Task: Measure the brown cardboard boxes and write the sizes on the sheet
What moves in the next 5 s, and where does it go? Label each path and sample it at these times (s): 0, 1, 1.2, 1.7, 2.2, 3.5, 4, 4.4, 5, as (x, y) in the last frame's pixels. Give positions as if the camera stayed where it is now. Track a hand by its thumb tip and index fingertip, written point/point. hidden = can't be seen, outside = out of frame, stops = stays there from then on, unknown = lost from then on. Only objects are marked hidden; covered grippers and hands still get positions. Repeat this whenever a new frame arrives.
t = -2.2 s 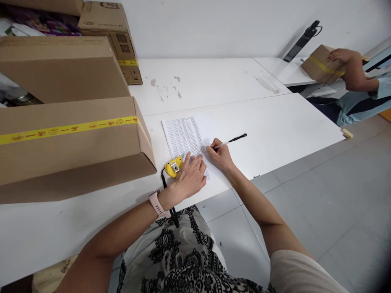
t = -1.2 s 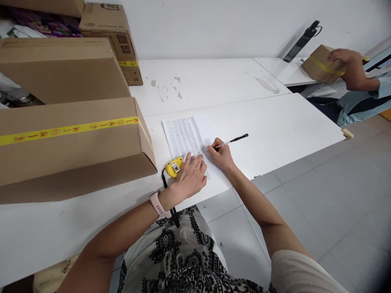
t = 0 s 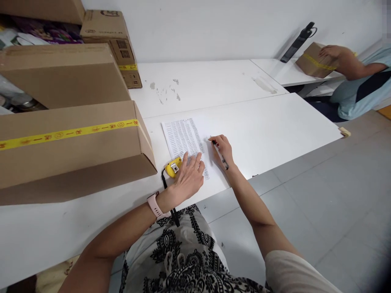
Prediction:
brown cardboard box with yellow tape: (76, 151) (76, 151) (76, 151) (85, 179) (69, 210) stops
yellow tape measure: (173, 168) (80, 259) outside outside outside outside outside outside outside
black and clear pen: (220, 155) (178, 187) stops
left hand: (202, 174)/(202, 162) (56, 284)/(67, 227) outside outside unknown
right hand: (213, 144)/(208, 141) (180, 204)/(172, 192) (159, 184)/(161, 159) (150, 175)/(156, 153) outside (154, 150)/(164, 159) (150, 152)/(164, 160) (152, 152)/(164, 159) (152, 153)/(160, 158)

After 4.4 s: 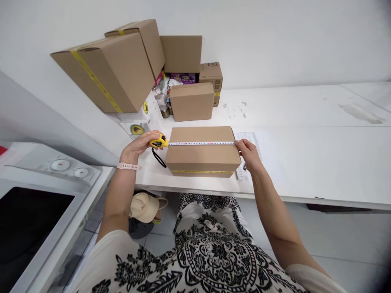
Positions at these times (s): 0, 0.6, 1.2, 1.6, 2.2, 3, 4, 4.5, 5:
yellow tape measure: (158, 142) (160, 145) (208, 203) (212, 196) (211, 194) (209, 191) (156, 192) (150, 169) (190, 204)
left hand: (162, 138)/(165, 139) (165, 147)/(169, 145) (212, 196)/(216, 183) (218, 183)/(214, 174) (217, 181)/(213, 167) (217, 178)/(213, 167) (158, 177)/(155, 180) (157, 156)/(154, 156) (202, 185)/(197, 188)
right hand: (235, 141)/(239, 148) (235, 141)/(236, 147) (215, 118)/(218, 121) (206, 125)/(211, 126) (208, 130)/(210, 128) (207, 129)/(211, 129) (251, 159)/(246, 156) (240, 160)/(246, 145) (248, 127)/(238, 116)

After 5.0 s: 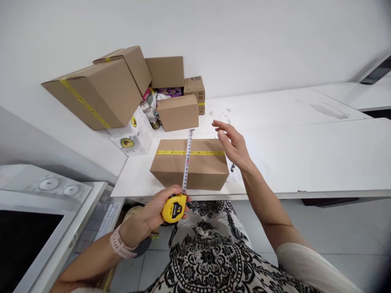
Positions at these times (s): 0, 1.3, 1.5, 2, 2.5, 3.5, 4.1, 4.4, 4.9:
brown cardboard box with yellow tape: (190, 164) (190, 164) (190, 164) (190, 164) (190, 164) (190, 164) (184, 146) stops
yellow tape measure: (174, 208) (202, 196) (203, 196) (203, 197) (203, 197) (232, 187) (219, 163) (219, 161) (219, 159)
black and clear pen: (233, 167) hidden hidden hidden hidden (235, 160) (261, 153) (267, 155) (271, 156)
left hand: (185, 189)/(182, 193) (204, 179)/(208, 175) (205, 180)/(208, 175) (207, 180)/(208, 175) (207, 179)/(208, 174) (239, 196)/(239, 174) (220, 166)/(222, 156) (226, 161)/(227, 154) (254, 182)/(248, 167)
right hand: (219, 133)/(211, 124) (194, 136)/(194, 135) (194, 136)/(194, 135) (194, 136)/(195, 136) (194, 137)/(194, 137) (238, 152)/(243, 154) (257, 150)/(258, 147) (267, 144)/(256, 147) (249, 152)/(254, 155)

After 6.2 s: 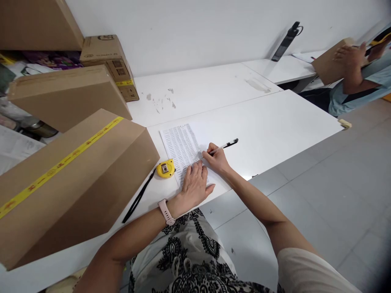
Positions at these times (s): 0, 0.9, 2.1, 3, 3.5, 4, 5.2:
black and clear pen: (222, 147) (223, 147) (223, 146) (223, 146) (224, 145) (224, 146) (210, 158)
left hand: (213, 183)/(204, 166) (213, 183)/(205, 166) (214, 183)/(205, 166) (214, 183)/(205, 166) (214, 183)/(206, 166) (214, 183)/(205, 166) (194, 174)/(193, 161)
right hand: (204, 153)/(210, 156) (205, 153)/(211, 155) (205, 153)/(211, 155) (206, 153)/(211, 154) (206, 153)/(212, 154) (207, 152)/(212, 154) (212, 150)/(201, 145)

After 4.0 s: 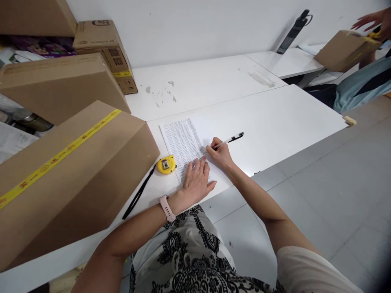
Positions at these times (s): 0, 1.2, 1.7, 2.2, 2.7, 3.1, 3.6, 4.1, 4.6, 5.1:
brown cardboard box with yellow tape: (71, 182) (71, 182) (71, 182) (71, 182) (71, 182) (73, 207) (99, 178) (110, 182) (98, 189) (98, 189)
yellow tape measure: (166, 165) (165, 165) (171, 188) (132, 262) (71, 273) outside outside outside outside outside
black and clear pen: (227, 142) (211, 155) (198, 157) stops
left hand: (215, 180)/(206, 162) (195, 170)/(194, 158) (179, 193)/(155, 164) (146, 270)/(129, 231) (77, 282)/(53, 249) outside outside/(4, 207) outside/(18, 196) outside/(20, 195) outside
right hand: (208, 149)/(214, 150) (213, 146)/(202, 141) (202, 160)/(195, 159) (157, 222)/(161, 214) (160, 142)/(164, 146) (153, 148)/(159, 155) (162, 136)/(169, 146) (159, 136)/(165, 139) stops

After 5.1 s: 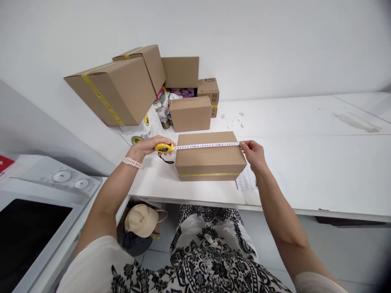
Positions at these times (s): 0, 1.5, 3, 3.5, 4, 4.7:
brown cardboard box with yellow tape: (210, 156) (210, 156) (212, 159) (207, 165) stops
yellow tape measure: (164, 148) (220, 200) (162, 187) (210, 203) (214, 186) (212, 217)
left hand: (171, 143)/(176, 147) (222, 184)/(217, 168) (167, 169)/(168, 172) (210, 189)/(211, 193) (220, 166)/(223, 161) (219, 192)/(221, 182)
right hand: (240, 142)/(242, 145) (216, 132)/(213, 133) (244, 168)/(247, 154) (243, 145)/(233, 138) (218, 137)/(210, 142) (211, 138)/(210, 139)

